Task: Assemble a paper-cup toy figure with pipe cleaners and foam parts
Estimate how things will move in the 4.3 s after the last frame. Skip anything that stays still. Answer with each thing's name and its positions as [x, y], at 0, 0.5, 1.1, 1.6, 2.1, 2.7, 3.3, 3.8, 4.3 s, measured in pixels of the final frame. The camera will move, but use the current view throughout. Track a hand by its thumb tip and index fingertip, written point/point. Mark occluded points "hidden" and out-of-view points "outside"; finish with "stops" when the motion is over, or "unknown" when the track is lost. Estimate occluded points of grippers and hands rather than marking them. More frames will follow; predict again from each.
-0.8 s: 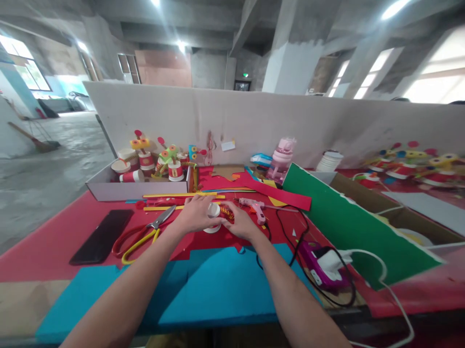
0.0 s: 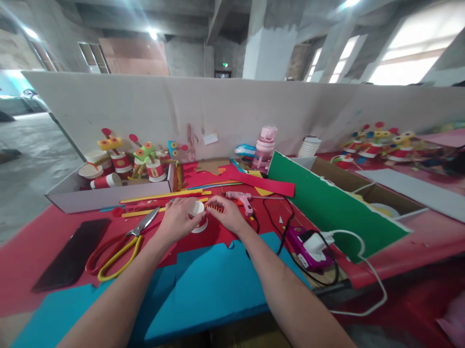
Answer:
orange foam rectangle: [222, 168] [222, 168] [222, 168] [222, 168] [222, 168] [222, 168] [222, 168] [214, 162] [207, 162]
left hand: [203, 212]/[199, 203] [203, 213]/[200, 202] [204, 213]/[200, 203] [204, 213]/[200, 199] [210, 215]/[203, 225] [205, 167]/[202, 170] [218, 174]/[217, 175] [208, 161]/[208, 162] [214, 162]/[214, 162]
right hand: [207, 208]/[206, 206] [206, 208]/[204, 206] [207, 208]/[205, 206] [211, 202]/[208, 199] [224, 191]/[221, 199] [215, 198]/[213, 205] [213, 201]/[211, 208] [214, 199]/[212, 206] [243, 183]/[222, 191]

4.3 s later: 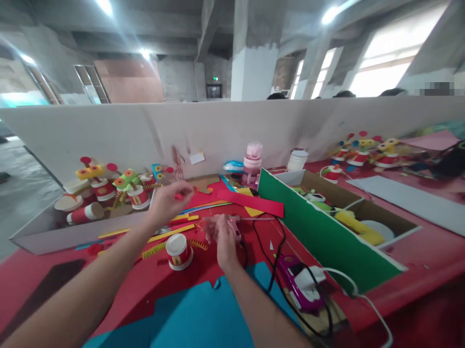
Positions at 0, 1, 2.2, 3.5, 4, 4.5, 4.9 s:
red and white paper cup with coil arms: [179, 251] [179, 251] [179, 251] [179, 251] [186, 228] stops
orange foam rectangle: [187, 192] [188, 243] [180, 251] [222, 214] [219, 215] [193, 234] [180, 262]
left hand: [193, 193]/[193, 193] [180, 240]/[175, 249] [172, 242]/[169, 253] [180, 255]/[184, 230] [188, 232]/[190, 211] [145, 214]/[149, 222] [176, 245]/[178, 254]
right hand: [225, 214]/[205, 222] [187, 246]/[184, 254] [191, 250]/[175, 248] [224, 219]/[225, 223] [221, 220]/[222, 223] [196, 236]/[195, 238] [180, 259]/[180, 260]

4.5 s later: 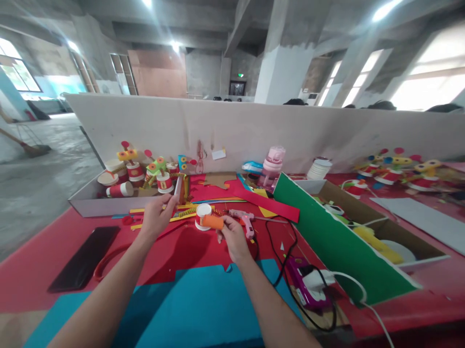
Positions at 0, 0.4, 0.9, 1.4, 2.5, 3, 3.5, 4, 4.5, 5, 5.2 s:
orange foam rectangle: [213, 221] [199, 243] [200, 239] [202, 260] stops
left hand: [177, 197]/[178, 204] [198, 228]/[198, 236] [202, 239]/[204, 240] [192, 225]/[188, 237] [188, 189]/[190, 190] [184, 203]/[188, 199] [194, 193]/[194, 192] [197, 215]/[202, 213] [197, 219]/[197, 213] [200, 224]/[202, 215] [198, 223]/[202, 218]
right hand: [217, 223]/[216, 225] [200, 241]/[200, 242] [205, 236]/[202, 234] [213, 226]/[211, 226] [201, 225]/[196, 224] [200, 226]/[194, 226] [200, 226]/[194, 226] [205, 218]/[207, 211] [202, 221]/[203, 215] [202, 221]/[204, 215] [206, 217]/[205, 215]

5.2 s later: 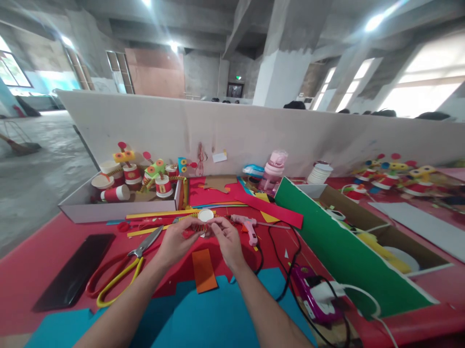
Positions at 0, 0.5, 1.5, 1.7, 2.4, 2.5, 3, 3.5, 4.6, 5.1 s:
short gold pipe-cleaner coil: [203, 227] [205, 229] [189, 224] stops
pink hot glue gun: [246, 225] [246, 225] [244, 210] [248, 212] [224, 216] [223, 217] [220, 217] [220, 217] [223, 218] [246, 211]
left hand: [201, 231]/[205, 226] [205, 234]/[206, 228] [195, 225]/[192, 219] [192, 223]/[191, 218] [188, 222]/[190, 217] [189, 223]/[190, 218] [190, 223]/[190, 219] [191, 224]/[191, 219] [189, 226]/[191, 219] [185, 225]/[188, 219]
right hand: [209, 225]/[208, 223] [207, 227]/[209, 231] [246, 219]/[249, 217] [248, 212]/[243, 217] [230, 224]/[226, 224] [228, 226]/[224, 225] [227, 226]/[224, 225] [226, 227]/[224, 225] [227, 224]/[224, 224] [243, 216]/[242, 220]

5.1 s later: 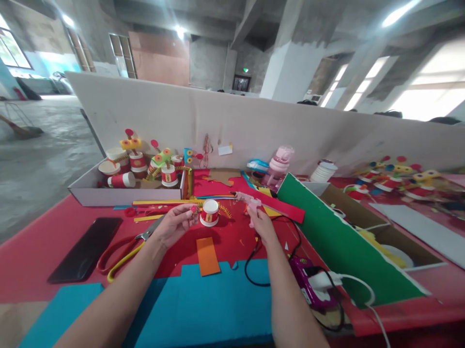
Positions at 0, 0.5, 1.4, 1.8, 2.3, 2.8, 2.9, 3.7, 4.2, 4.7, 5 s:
red and white paper cup with coil arms: [209, 213] [209, 213] [218, 212] [218, 212] [219, 212] [219, 213] [219, 213] [215, 212] stops
short gold pipe-cleaner coil: [197, 208] [196, 211] [216, 199] [217, 200] hidden hidden hidden [213, 204] stops
pink hot glue gun: [251, 203] [250, 206] [249, 213] stops
left hand: [193, 212]/[196, 207] [194, 213]/[196, 207] [214, 201]/[216, 201] [214, 204]/[216, 204] [214, 202]/[215, 201] [214, 202]/[217, 200] [214, 202]/[217, 200] [206, 198]/[214, 197] [202, 209]/[213, 206] [202, 211]/[213, 209] [198, 201]/[210, 196]

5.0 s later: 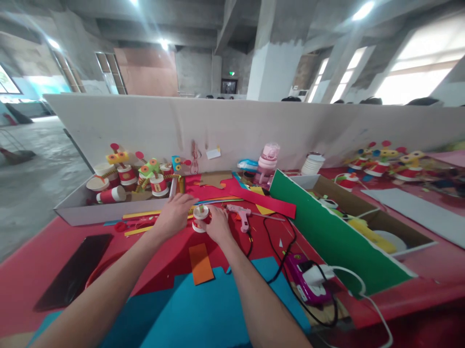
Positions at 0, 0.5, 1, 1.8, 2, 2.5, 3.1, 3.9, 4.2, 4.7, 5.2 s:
orange foam rectangle: [201, 264] [201, 264] [201, 264] [201, 264] [201, 264] [201, 264] [201, 264] [202, 265] [186, 244] [193, 229] [184, 219]
left hand: [185, 209]/[197, 202] [179, 223]/[189, 218] [193, 219]/[198, 207] [185, 220]/[200, 201] [188, 221]/[205, 206] [191, 223]/[206, 212] [176, 210]/[182, 199] [199, 259]/[198, 255] [192, 233]/[187, 233] [190, 226]/[185, 226] [184, 220]/[179, 220]
right hand: [197, 219]/[204, 207] [199, 217]/[204, 208] [199, 217]/[202, 209] [199, 217]/[206, 202] [199, 218]/[201, 206] [200, 218]/[202, 207] [206, 211]/[213, 196] [206, 213]/[205, 221] [194, 224]/[193, 231] [195, 219]/[198, 227] [191, 226]/[192, 218]

